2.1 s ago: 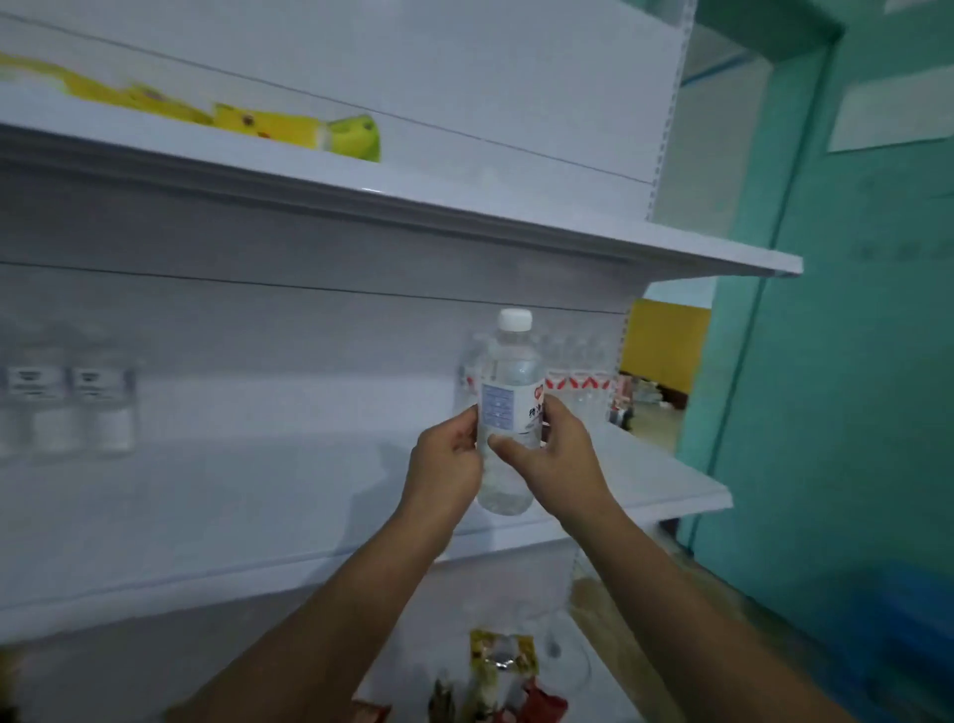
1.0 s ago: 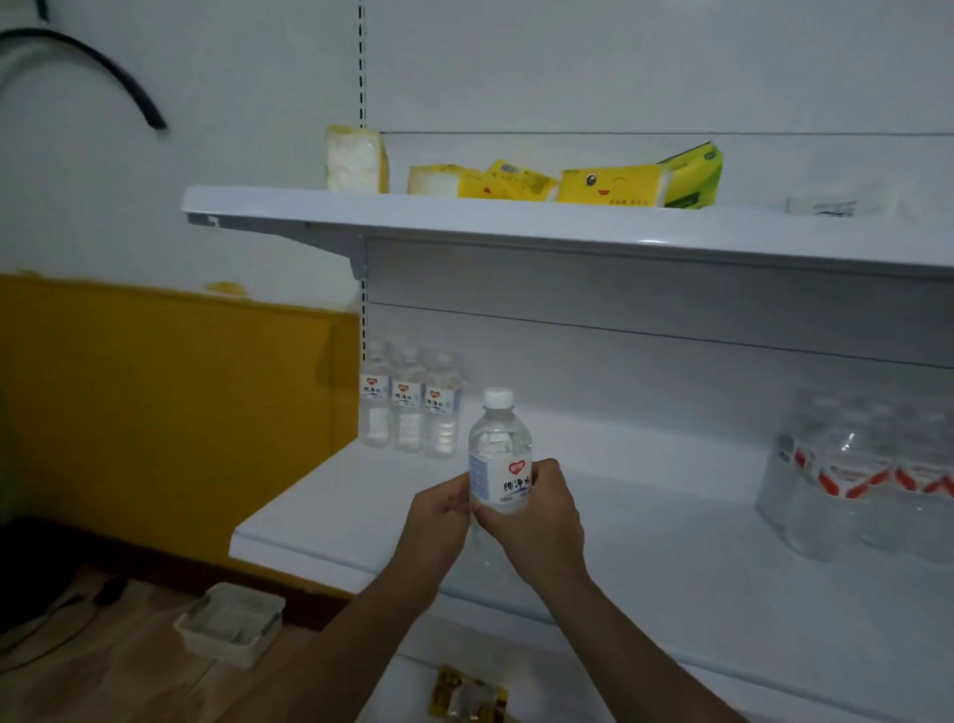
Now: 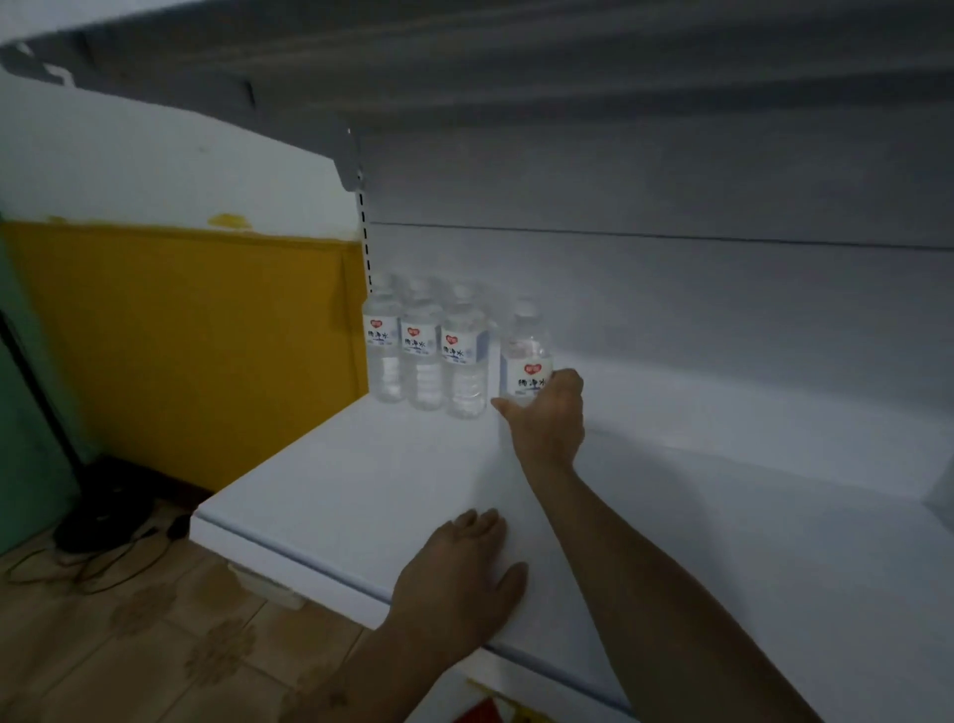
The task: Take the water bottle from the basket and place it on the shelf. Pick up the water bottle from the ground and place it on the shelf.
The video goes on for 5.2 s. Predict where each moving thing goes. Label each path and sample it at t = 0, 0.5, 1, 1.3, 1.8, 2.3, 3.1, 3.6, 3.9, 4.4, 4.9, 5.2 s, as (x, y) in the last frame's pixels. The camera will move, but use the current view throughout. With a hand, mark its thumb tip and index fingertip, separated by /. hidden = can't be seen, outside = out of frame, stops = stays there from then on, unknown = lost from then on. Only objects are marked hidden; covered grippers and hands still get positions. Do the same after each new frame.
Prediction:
water bottle with white and blue heart-logo label: (525, 376) (506, 357) stops
left hand: (526, 552)/(502, 496) (524, 551)/(507, 490) (524, 553)/(507, 492) (525, 554)/(506, 492) (522, 555)/(505, 510) outside unknown
right hand: (491, 399)/(546, 386) (467, 373)/(527, 358) (462, 372)/(528, 361) (460, 372)/(526, 360) (521, 431)/(567, 404) outside unknown

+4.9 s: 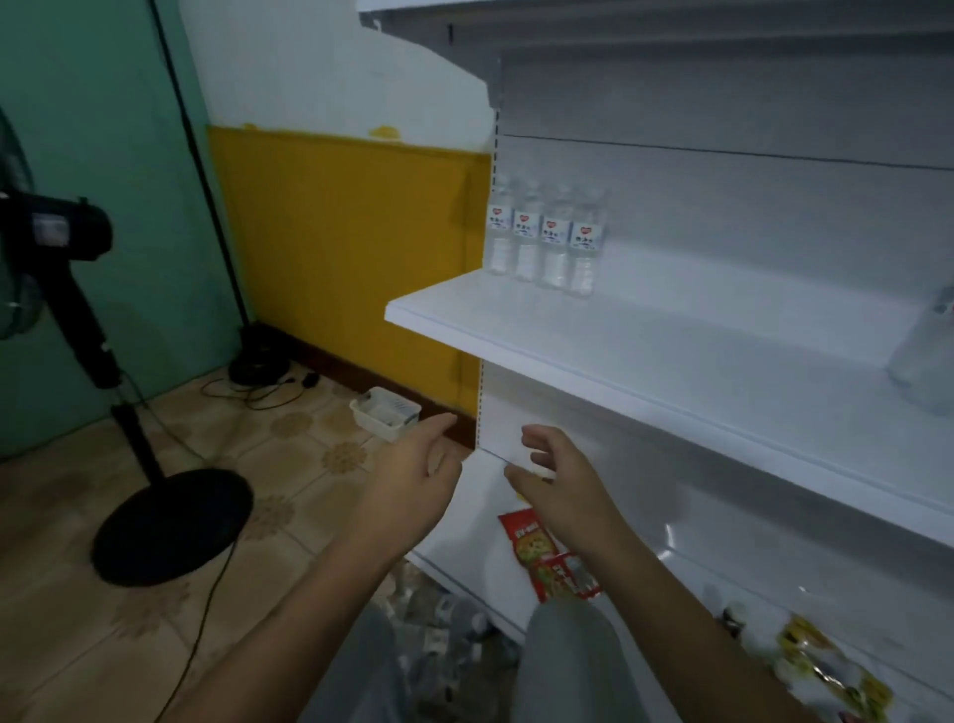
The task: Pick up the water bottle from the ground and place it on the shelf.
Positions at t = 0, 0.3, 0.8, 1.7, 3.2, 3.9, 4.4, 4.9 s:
water bottle with red and white label: hidden hidden hidden hidden (311, 657) (332, 606) (353, 485) (579, 346)
left hand: (453, 443)/(462, 406) (372, 447)/(367, 399) (305, 483)/(297, 427) (316, 522)/(310, 468) (307, 672)/(314, 661) (304, 650)/(315, 630) (348, 508)/(354, 474) (556, 379)/(569, 322)
right hand: (503, 461)/(517, 421) (438, 473)/(443, 424) (389, 502)/(387, 447) (381, 538)/(382, 477) (316, 677)/(306, 640) (342, 623)/(342, 601) (357, 502)/(360, 479) (557, 362)/(563, 334)

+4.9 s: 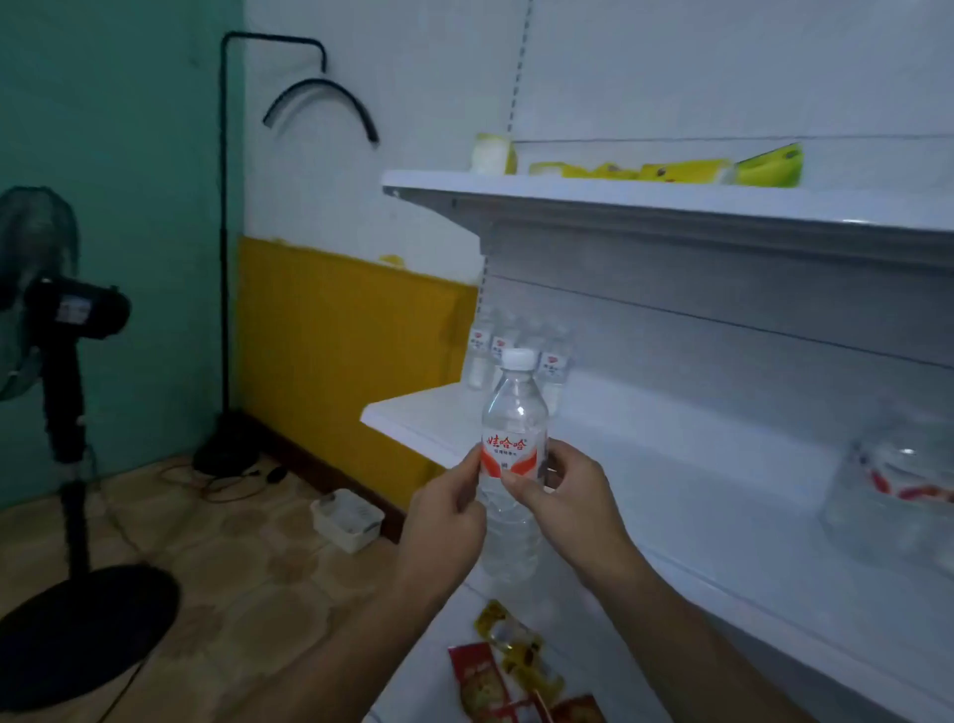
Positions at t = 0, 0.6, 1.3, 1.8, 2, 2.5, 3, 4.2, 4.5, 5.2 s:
water bottle with red and white label: (514, 462) outside outside outside outside stops
left hand: (495, 490)/(510, 441) outside outside outside/(950, 622) outside outside (842, 559)/(810, 518) outside/(161, 676) outside outside
right hand: (498, 475)/(506, 450) outside outside outside (938, 506)/outside (940, 509)/outside (940, 536)/outside (244, 683)/(259, 619) outside/(251, 708) outside

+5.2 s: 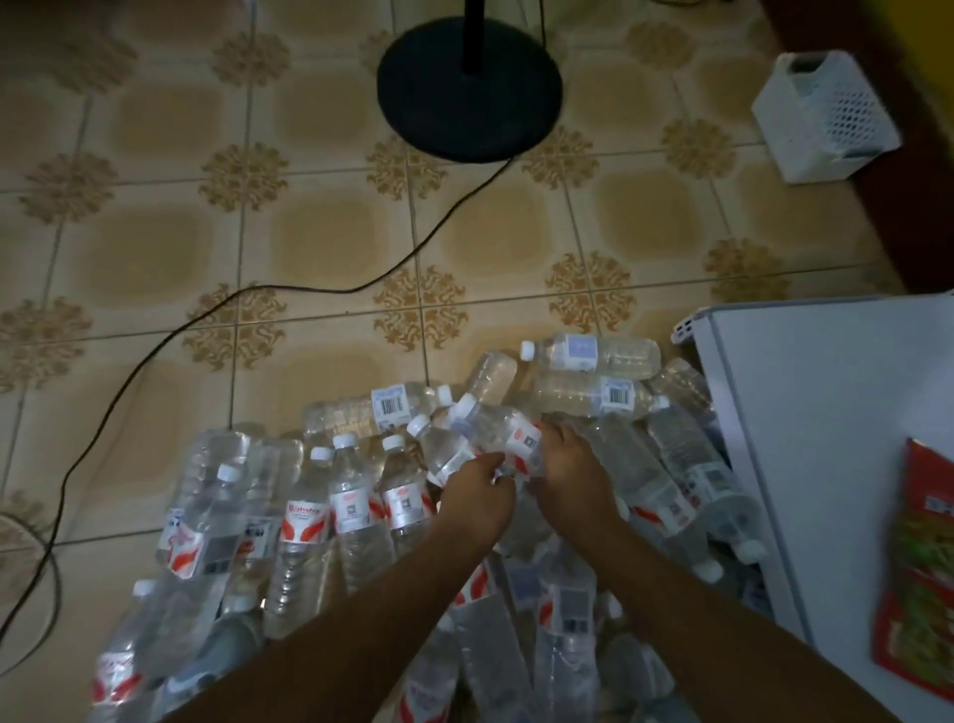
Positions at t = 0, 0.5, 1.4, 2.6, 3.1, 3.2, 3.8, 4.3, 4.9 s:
water bottle with red and white label: (514, 437) outside hidden hidden hidden hidden hidden hidden hidden
left hand: (503, 475)/(513, 455) (871, 505)/(944, 445) unknown
right hand: (529, 471)/(538, 430) (887, 473)/(953, 347) unknown

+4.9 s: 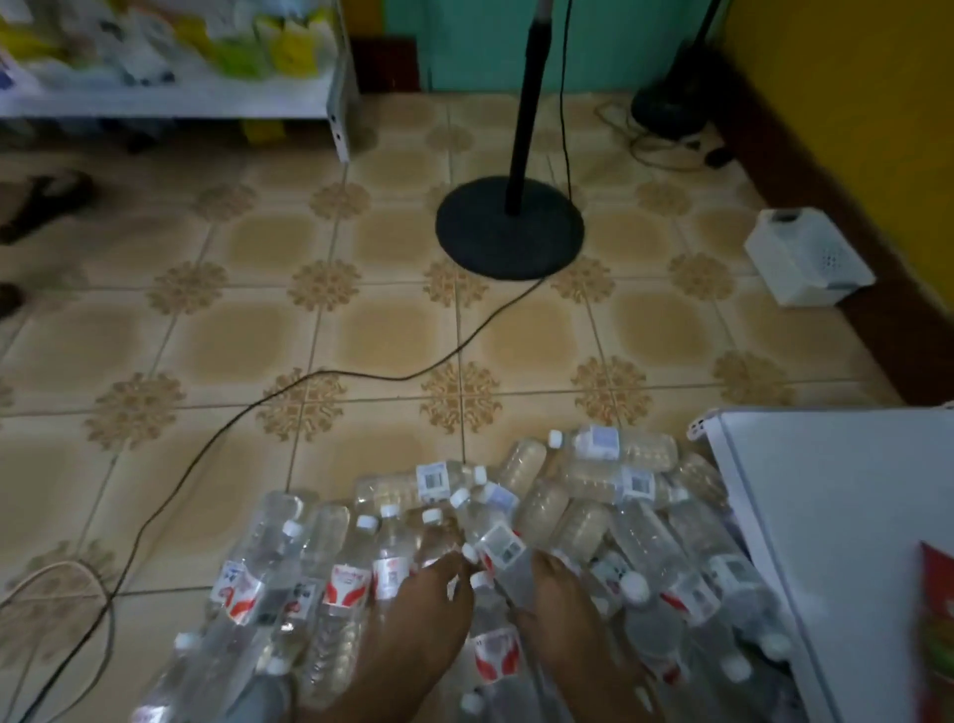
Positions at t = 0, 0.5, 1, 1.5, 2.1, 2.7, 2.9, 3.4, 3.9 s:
water bottle with red and white label: (504, 552) (532, 541) hidden hidden hidden hidden hidden hidden hidden
right hand: (501, 589)/(532, 543) (520, 581)/(535, 555) unknown

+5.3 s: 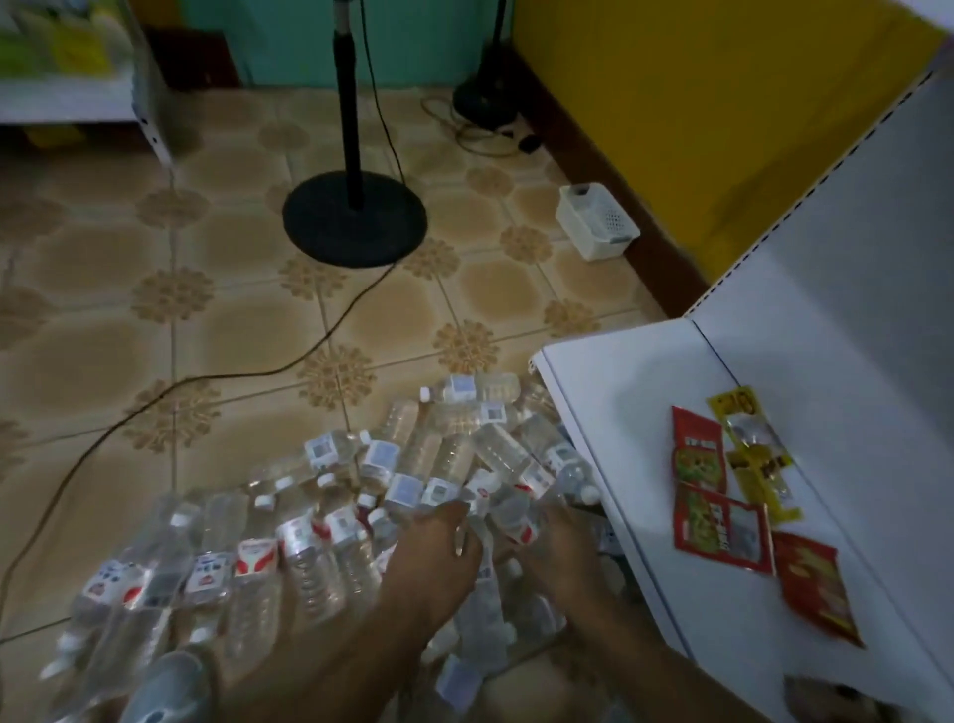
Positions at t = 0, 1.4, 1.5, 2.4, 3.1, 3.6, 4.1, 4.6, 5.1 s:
water bottle with red and white label: (519, 522) outside hidden hidden hidden hidden hidden hidden hidden
left hand: (475, 526)/(475, 494) outside outside unknown
right hand: (508, 544)/(527, 517) outside outside unknown

